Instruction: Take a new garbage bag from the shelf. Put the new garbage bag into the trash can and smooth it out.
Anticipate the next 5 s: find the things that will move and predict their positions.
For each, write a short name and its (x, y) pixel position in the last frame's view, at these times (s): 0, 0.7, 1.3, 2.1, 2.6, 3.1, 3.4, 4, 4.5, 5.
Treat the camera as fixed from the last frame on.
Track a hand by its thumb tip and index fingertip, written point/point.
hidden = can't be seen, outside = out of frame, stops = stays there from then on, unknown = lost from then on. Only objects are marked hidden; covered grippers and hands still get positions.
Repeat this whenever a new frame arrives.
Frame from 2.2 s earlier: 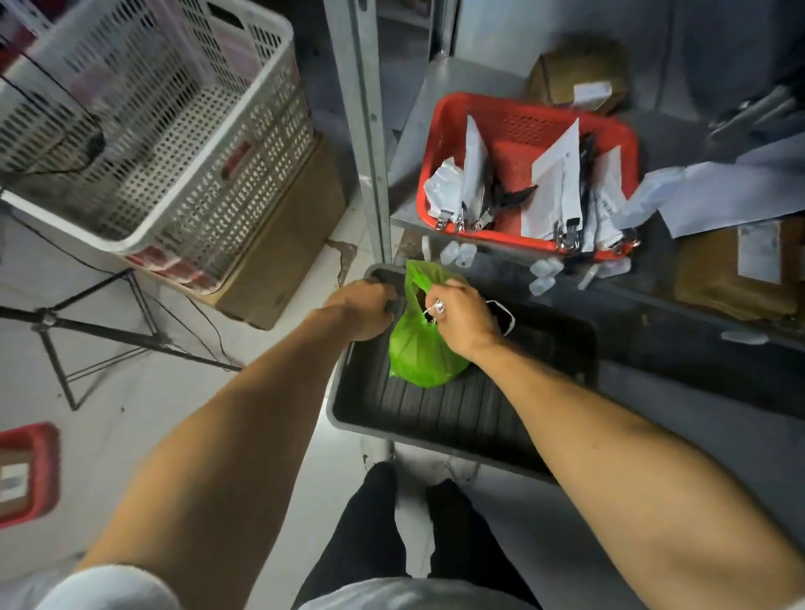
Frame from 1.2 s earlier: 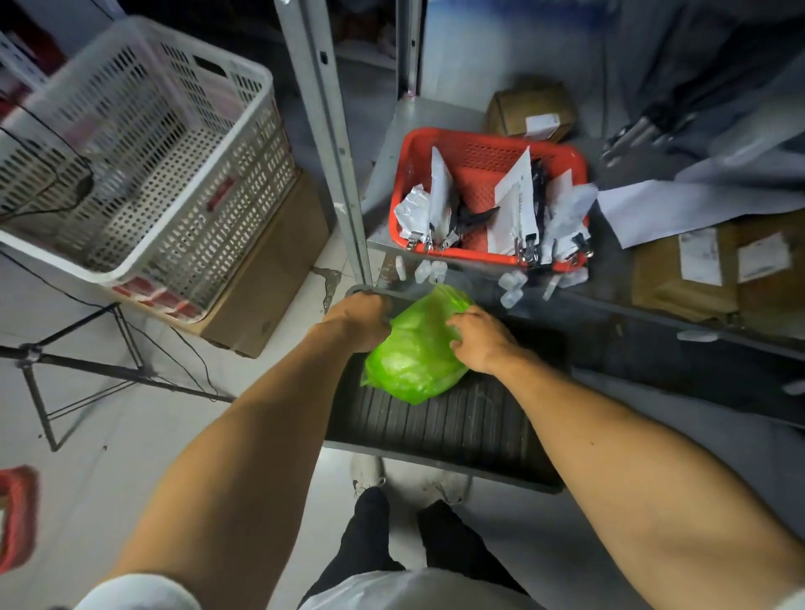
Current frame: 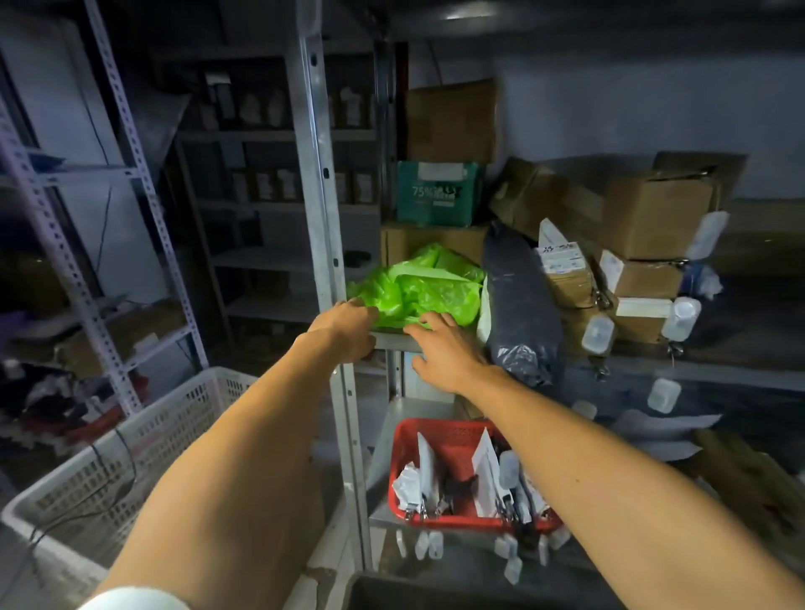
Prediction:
empty green garbage bag: (421, 289) (422, 290) (415, 308) outside hidden hidden hidden hidden hidden hidden
left hand: (371, 340)/(371, 322) (367, 336)/(380, 298) (360, 351)/(349, 349) outside unknown
right hand: (416, 356)/(409, 326) (452, 348)/(443, 307) (432, 364)/(430, 356) (368, 556)/(355, 530) outside unknown

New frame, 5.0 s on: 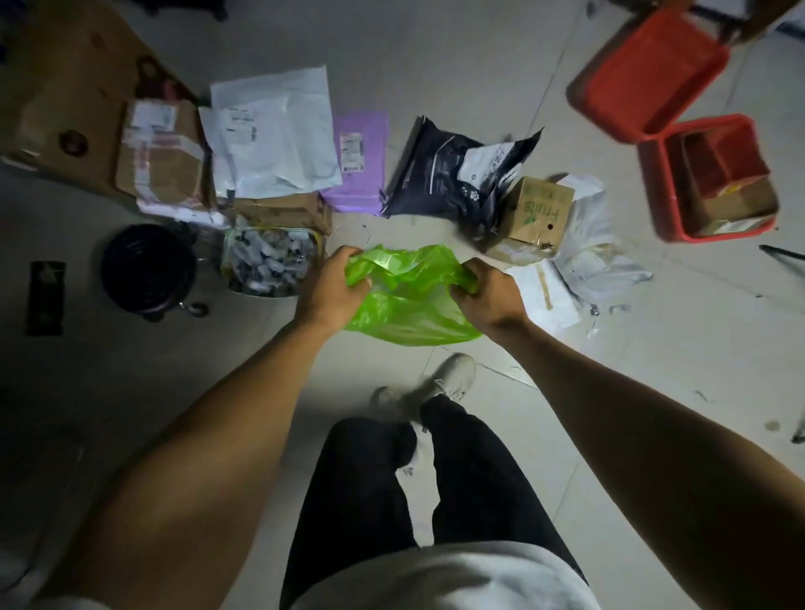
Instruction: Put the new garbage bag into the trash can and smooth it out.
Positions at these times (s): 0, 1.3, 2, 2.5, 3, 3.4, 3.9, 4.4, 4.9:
empty green garbage bag: (410, 296) (408, 282) (410, 282) (411, 284) (416, 277) (422, 268) (419, 281) (420, 284) (418, 288)
left hand: (371, 280)/(362, 256) (392, 275)/(389, 268) (388, 260)/(386, 268) (387, 267)/(382, 267) (392, 253)/(390, 261) (388, 236)/(389, 242) (386, 251)/(380, 259) (386, 283)/(386, 280) (378, 299)/(374, 299)
right hand: (451, 287)/(461, 276) (421, 284)/(427, 287) (442, 287)/(444, 298) (439, 290)/(443, 290) (449, 275)/(451, 280) (475, 258)/(469, 263) (462, 278)/(460, 282) (451, 300)/(453, 299) (451, 320)/(451, 316)

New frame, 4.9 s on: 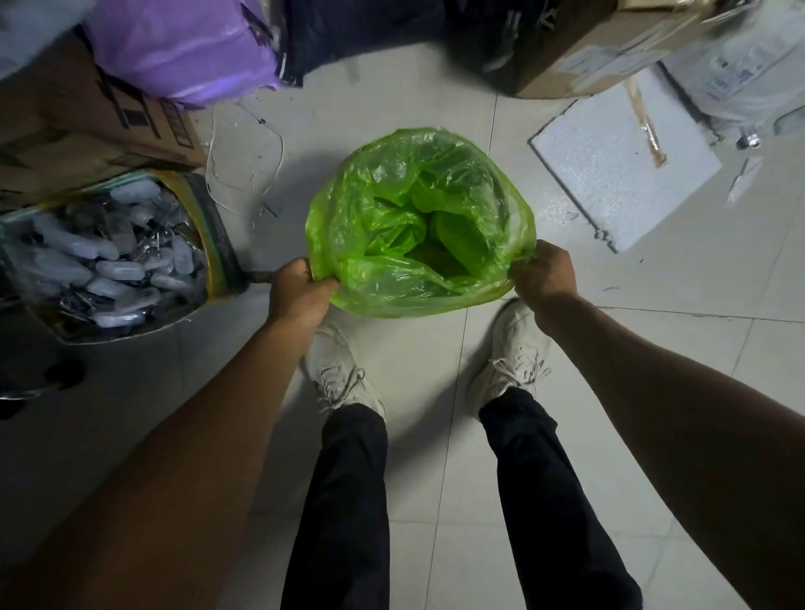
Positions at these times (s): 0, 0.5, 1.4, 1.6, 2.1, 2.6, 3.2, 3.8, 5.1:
left hand: (342, 283)/(334, 281) (340, 215)/(335, 202) (344, 210)/(355, 130) (353, 209)/(365, 127) (371, 177)/(371, 139) (405, 152)/(409, 112) (380, 154)/(396, 131) (361, 194)/(356, 143) (336, 248)/(341, 215)
right hand: (512, 274)/(506, 262) (512, 226)/(504, 212) (384, 258)/(390, 171) (387, 261)/(389, 172) (382, 250)/(386, 176) (388, 254)/(387, 183) (390, 257)/(396, 187) (406, 256)/(400, 193) (482, 241)/(500, 200)

